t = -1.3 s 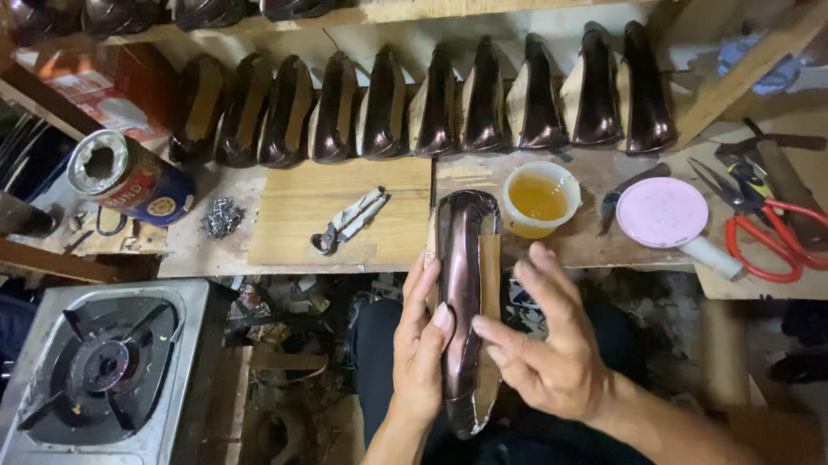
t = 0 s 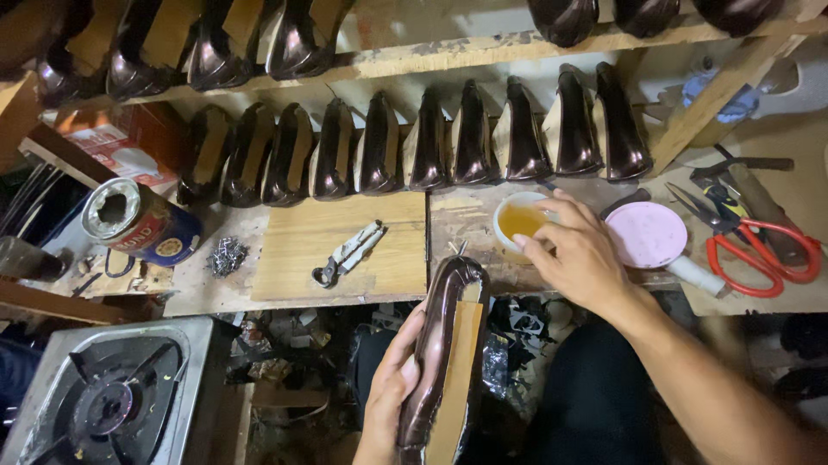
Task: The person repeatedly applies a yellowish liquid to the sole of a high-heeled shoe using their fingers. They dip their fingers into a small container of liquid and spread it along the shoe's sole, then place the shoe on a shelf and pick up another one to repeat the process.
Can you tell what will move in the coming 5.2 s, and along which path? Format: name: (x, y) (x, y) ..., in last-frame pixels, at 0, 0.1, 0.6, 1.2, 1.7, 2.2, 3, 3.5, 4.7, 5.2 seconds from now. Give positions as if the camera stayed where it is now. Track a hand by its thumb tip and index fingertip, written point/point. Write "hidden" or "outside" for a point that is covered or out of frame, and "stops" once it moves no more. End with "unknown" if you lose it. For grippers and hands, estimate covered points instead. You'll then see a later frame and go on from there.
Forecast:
glossy dark brown shoe with tan sole: (444, 368) (445, 367) (459, 367) (461, 367) (457, 374) (457, 369) (437, 367) (463, 354) (447, 315) (458, 316)
left hand: (400, 367)/(425, 314) (407, 367)/(427, 316) (428, 374)/(441, 321) (436, 379)/(442, 323) (422, 374)/(440, 326) (418, 370)/(438, 321) (396, 354)/(420, 311) (422, 335)/(443, 295) (415, 299)/(419, 268) (432, 293)/(432, 268)
right hand: (521, 244)/(534, 243) (525, 253)/(530, 250) (488, 318)/(477, 283) (494, 319)/(482, 292) (514, 312)/(494, 278) (492, 316)/(481, 286) (507, 262)/(518, 218) (525, 302)/(487, 285) (487, 422)/(460, 384) (473, 406)/(452, 380)

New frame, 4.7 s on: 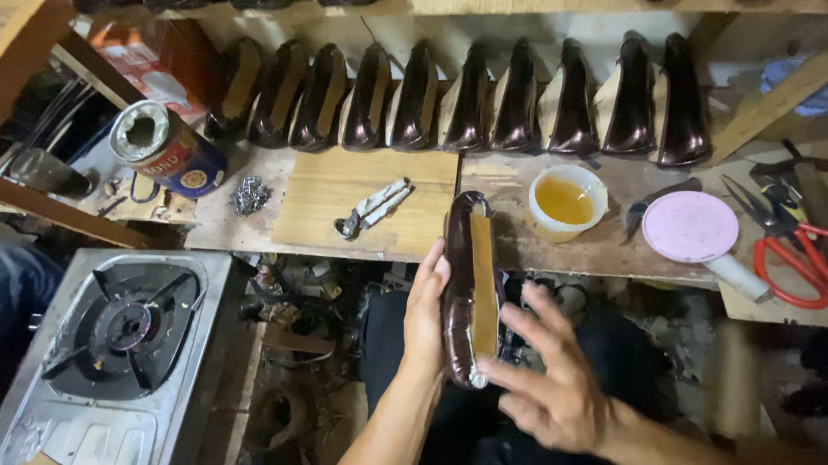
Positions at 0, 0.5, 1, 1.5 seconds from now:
glossy dark brown shoe with tan sole: (471, 289) (481, 292) (456, 333) (435, 274)
left hand: (441, 269)/(447, 238) (458, 265)/(459, 239) (428, 289)/(470, 270) (373, 239)/(443, 255)
right hand: (505, 403)/(480, 360) (490, 384)/(473, 356) (557, 335)/(554, 262) (553, 355)/(560, 252)

